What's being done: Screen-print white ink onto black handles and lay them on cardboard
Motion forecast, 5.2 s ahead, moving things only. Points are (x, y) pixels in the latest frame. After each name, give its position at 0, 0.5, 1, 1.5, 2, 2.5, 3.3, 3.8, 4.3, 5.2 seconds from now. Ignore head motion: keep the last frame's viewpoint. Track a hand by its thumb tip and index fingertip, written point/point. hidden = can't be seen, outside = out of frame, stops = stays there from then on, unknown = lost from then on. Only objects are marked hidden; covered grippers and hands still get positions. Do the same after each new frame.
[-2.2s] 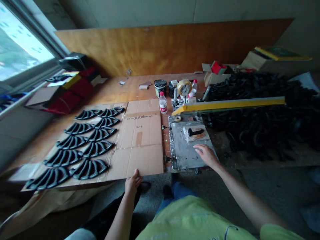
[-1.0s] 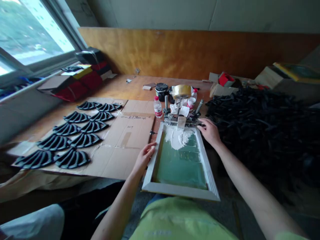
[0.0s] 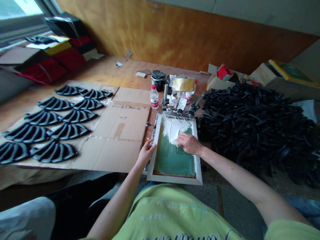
screen-printing frame with green mesh: (175, 149) (176, 150) (195, 119) (174, 122) (187, 120) (182, 147) (176, 148) (177, 150) (198, 120) (189, 123)
small wooden squeegee: (179, 139) (179, 130) (184, 109) (184, 109) (184, 109) (184, 109) (180, 144) (181, 135) (185, 109) (185, 109)
black plastic handle: hidden hidden (179, 138) (155, 144) (130, 149) stops
black plastic handle: hidden hidden hidden hidden (185, 140) hidden hidden hidden (181, 139) (119, 150)
left hand: (156, 145)/(155, 140) (157, 144)/(154, 138) (151, 113)/(156, 112) unknown
right hand: (180, 141)/(178, 142) (176, 133)/(174, 129) (195, 131)/(195, 128) (205, 149)/(201, 150) (188, 142)/(184, 138) (203, 128)/(200, 124) (183, 142)/(181, 143) (180, 136)/(177, 132) (199, 125)/(198, 122) (208, 139)/(203, 137)

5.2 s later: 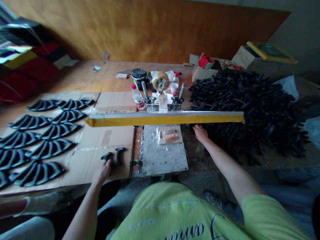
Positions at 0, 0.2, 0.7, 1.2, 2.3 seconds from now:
screen-printing frame with green mesh: (166, 119) (166, 119) (174, 114) (168, 144) (166, 147)
small wooden squeegee: (163, 103) (163, 103) (163, 103) (163, 103) (157, 134)
black plastic handle: hidden (196, 130) (164, 134) hidden hidden
right hand: (197, 130)/(193, 129) (199, 130)/(195, 129) (168, 136)/(165, 135) (189, 123)/(185, 119) (164, 135)/(162, 133)

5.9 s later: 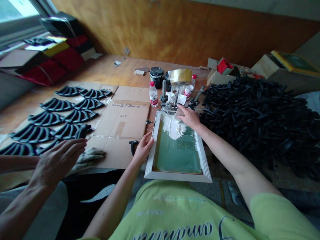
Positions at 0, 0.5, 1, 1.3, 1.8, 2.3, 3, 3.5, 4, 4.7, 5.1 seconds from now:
screen-printing frame with green mesh: (178, 145) (196, 120) (197, 118) (197, 118) (193, 114) (186, 128) (177, 145) (183, 146) (201, 117) stops
small wooden squeegee: (179, 111) (182, 102) (182, 102) (182, 102) (182, 102) (181, 113) (176, 130) (180, 111) (181, 102) stops
black plastic handle: hidden (179, 134) (124, 146) (127, 146) stops
black plastic handle: hidden hidden hidden (211, 137) (176, 134) hidden hidden hidden (178, 132) (147, 132) (131, 131)
black plastic handle: hidden hidden hidden hidden hidden hidden hidden hidden hidden (215, 157) (218, 142)
left hand: (134, 147)/(136, 140) (83, 152)/(92, 143) (85, 152)/(91, 145) stops
right hand: (179, 117)/(179, 107) (185, 136)/(184, 132) (204, 143)/(199, 140) (207, 140)/(206, 137) (179, 138)/(176, 135) (186, 118)/(187, 109) (179, 133)/(177, 134) (189, 110)/(191, 102) (179, 139)/(179, 137) (217, 161)/(213, 156) (214, 144)/(213, 140)

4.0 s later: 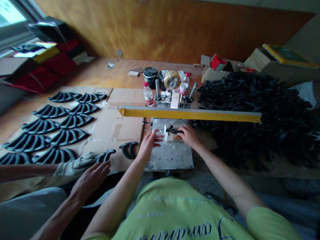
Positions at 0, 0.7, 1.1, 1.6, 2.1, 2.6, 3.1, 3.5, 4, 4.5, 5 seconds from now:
screen-printing frame with green mesh: (186, 115) (186, 115) (186, 115) (186, 115) (181, 132) (173, 143) (173, 143) (174, 143) (188, 114) (194, 117) (194, 117)
small wooden squeegee: (175, 100) (175, 100) (175, 100) (175, 100) (175, 100) (175, 117) (172, 134) (171, 126) (174, 101) stops
black plastic handle: (174, 131) (143, 132) (127, 133) (132, 127) (132, 128) stops
black plastic handle: hidden (213, 152) (214, 137) (173, 132) hidden hidden hidden hidden (175, 131) (166, 135) (164, 137)
right hand: (176, 137)/(176, 135) (215, 156)/(211, 152) (211, 139)/(210, 135) (179, 135)/(175, 133) unknown

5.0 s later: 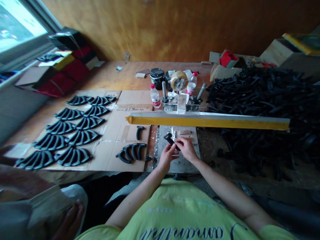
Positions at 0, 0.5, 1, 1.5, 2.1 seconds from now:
screen-printing frame with green mesh: (201, 121) (201, 121) (199, 120) (188, 143) (180, 145)
small wooden squeegee: (182, 103) (182, 103) (182, 103) (182, 103) (177, 129)
black plastic handle: (171, 141) (130, 131) stops
black plastic handle: (223, 153) (222, 152) (180, 134) hidden hidden
left hand: (176, 144)/(177, 146) (133, 132)/(131, 135) (141, 116)/(145, 121) (152, 128)/(158, 129) (160, 143)/(156, 137)
right hand: (175, 142)/(173, 143) (224, 154)/(222, 153) (183, 137)/(180, 135) unknown

